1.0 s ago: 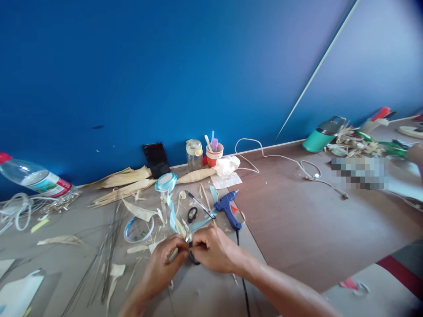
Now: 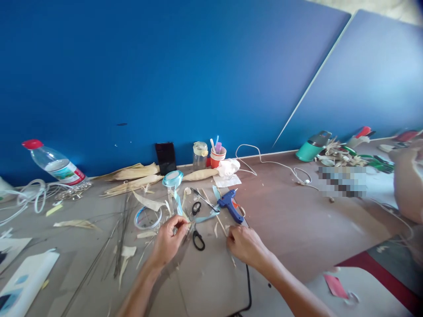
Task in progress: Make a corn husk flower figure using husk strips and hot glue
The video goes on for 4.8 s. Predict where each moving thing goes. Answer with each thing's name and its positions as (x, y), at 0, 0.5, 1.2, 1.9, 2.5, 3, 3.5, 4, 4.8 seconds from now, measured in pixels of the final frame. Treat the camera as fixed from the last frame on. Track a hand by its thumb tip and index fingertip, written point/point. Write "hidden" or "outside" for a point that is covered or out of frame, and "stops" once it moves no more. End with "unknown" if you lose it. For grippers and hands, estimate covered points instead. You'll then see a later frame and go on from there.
thin wooden stick: (221, 225) (254, 252) (246, 227) (223, 209) (222, 240) (217, 246) hidden hidden (218, 232)
left hand: (187, 224)/(188, 228) (186, 225)/(185, 228) (182, 233)/(183, 234) (184, 223)/(183, 226) (179, 215)/(179, 213) (182, 218)/(182, 220) (193, 223)/(191, 228) (192, 229)/(191, 235) (182, 218)/(183, 221)
right hand: (233, 238)/(233, 243) (285, 269)/(293, 274) unknown

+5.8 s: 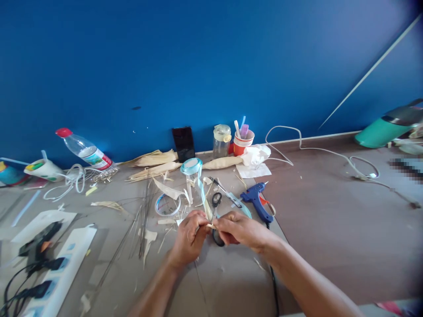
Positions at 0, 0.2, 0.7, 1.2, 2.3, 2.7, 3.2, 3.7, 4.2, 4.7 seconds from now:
thin wooden stick: hidden hidden (238, 220) (237, 221) (227, 223) (232, 225) (233, 225) (232, 224) (235, 225) (238, 220)
small corn husk petal: (208, 226) (199, 214) (199, 212) (205, 211) (208, 214) (186, 202) hidden hidden hidden hidden
left hand: (209, 226)/(209, 229) (200, 215)/(200, 217) (195, 206)/(197, 210) (203, 210)/(203, 215) (205, 212)/(206, 215) (185, 205)/(188, 206) (183, 206)/(186, 201) (188, 212)/(188, 214) (200, 215)/(200, 207) (198, 211)/(199, 211)
right hand: (213, 221)/(230, 245) (231, 216)/(248, 244) (233, 206)/(223, 202) (226, 207)/(220, 204) (207, 204)/(212, 205) (212, 202)/(217, 203) (213, 203)/(217, 202) (212, 203)/(216, 203) (212, 205)/(216, 205) (217, 208)/(220, 211)

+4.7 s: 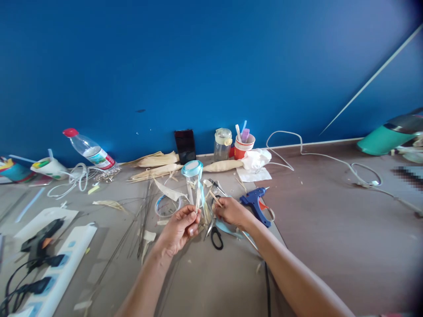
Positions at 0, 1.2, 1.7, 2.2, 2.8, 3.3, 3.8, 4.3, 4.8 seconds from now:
narrow curled corn husk strip: (198, 203) (200, 206) (204, 214) (206, 216) (211, 217) (207, 209) (206, 219) (205, 227) (210, 227)
left hand: (197, 213)/(198, 213) (201, 217)/(198, 219) (206, 219)/(203, 221) (208, 223)/(206, 226) (207, 225)/(206, 227) (203, 220)/(204, 221) (203, 221)/(204, 223) (205, 231)/(204, 235) (204, 233)/(205, 238)
right hand: (216, 211)/(219, 214) (213, 206)/(218, 212) (206, 211)/(219, 225) (208, 209)/(213, 230) (217, 204)/(222, 226) (206, 209)/(212, 230) (206, 211)/(213, 238) (207, 223)/(223, 252) (215, 219)/(230, 249)

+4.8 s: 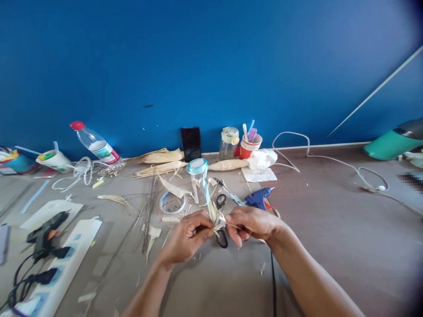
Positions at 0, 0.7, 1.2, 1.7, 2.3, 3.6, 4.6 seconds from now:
thin wooden stick: hidden (246, 225) (231, 225) (227, 230) stops
narrow curled corn husk strip: (219, 225) (195, 193) (190, 192) (186, 191) (184, 191) (184, 190) (177, 188)
left hand: (212, 231)/(212, 235) (197, 204)/(195, 205) (196, 205)/(192, 206) (190, 203)/(187, 203) (188, 203)/(185, 202) (188, 202)/(186, 202) (181, 199)/(179, 200)
right hand: (224, 217)/(238, 247) (231, 201)/(223, 200) (225, 204)/(218, 206) (213, 215)/(208, 219) (214, 214)/(211, 219) (215, 188)/(218, 189) (217, 213)/(209, 214)

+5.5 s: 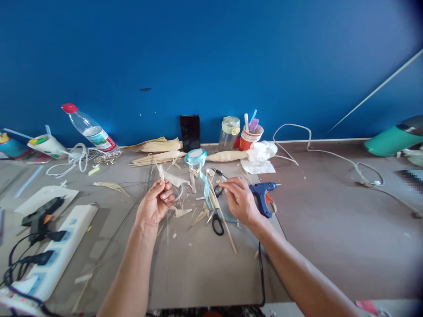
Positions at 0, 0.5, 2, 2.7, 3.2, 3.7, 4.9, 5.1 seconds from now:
narrow curled corn husk strip: (161, 173) (157, 173) (172, 175) (173, 175) (175, 175) (176, 176) (180, 176) (167, 174)
left hand: (166, 183)/(165, 183) (163, 183)/(161, 182) (176, 186)/(175, 186) (178, 186)/(176, 186) (179, 187)/(178, 187) (179, 186)/(178, 187) (183, 188)/(181, 189) (172, 185)/(171, 184)
right hand: (229, 191)/(219, 187) (219, 216)/(215, 225) (217, 209)/(207, 213) (206, 215)/(207, 214) (204, 211)/(208, 213) (205, 212)/(209, 213) (215, 198)/(211, 200) (218, 196)/(212, 195)

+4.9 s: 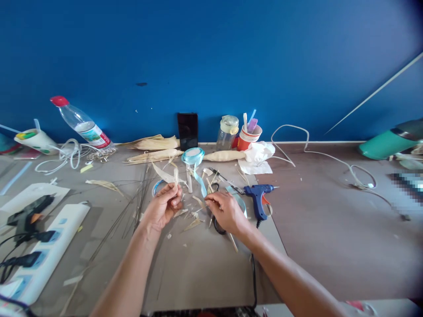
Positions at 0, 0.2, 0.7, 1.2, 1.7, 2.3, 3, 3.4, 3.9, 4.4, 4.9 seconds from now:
narrow curled corn husk strip: (176, 176) (162, 173) (146, 171) (141, 168) (146, 170) (152, 170) (153, 171) (158, 172) (161, 172) (161, 173) (158, 173)
left hand: (179, 189)/(177, 189) (167, 185)/(166, 184) (151, 181)/(151, 180) (146, 180)/(144, 178) (148, 181)/(148, 178) (154, 182)/(155, 179) (156, 181)/(156, 179) (161, 181)/(161, 181) (164, 183)/(164, 181) (163, 183)/(164, 182) (160, 182)/(161, 182)
right hand: (211, 199)/(207, 201) (215, 196)/(208, 196) (213, 200)/(207, 198) (208, 209)/(202, 210) (212, 208)/(207, 211) (210, 209)/(207, 210) (227, 184)/(223, 182) (228, 190)/(220, 188) (244, 212)/(242, 217) (233, 193)/(228, 186) (188, 217)/(184, 212)

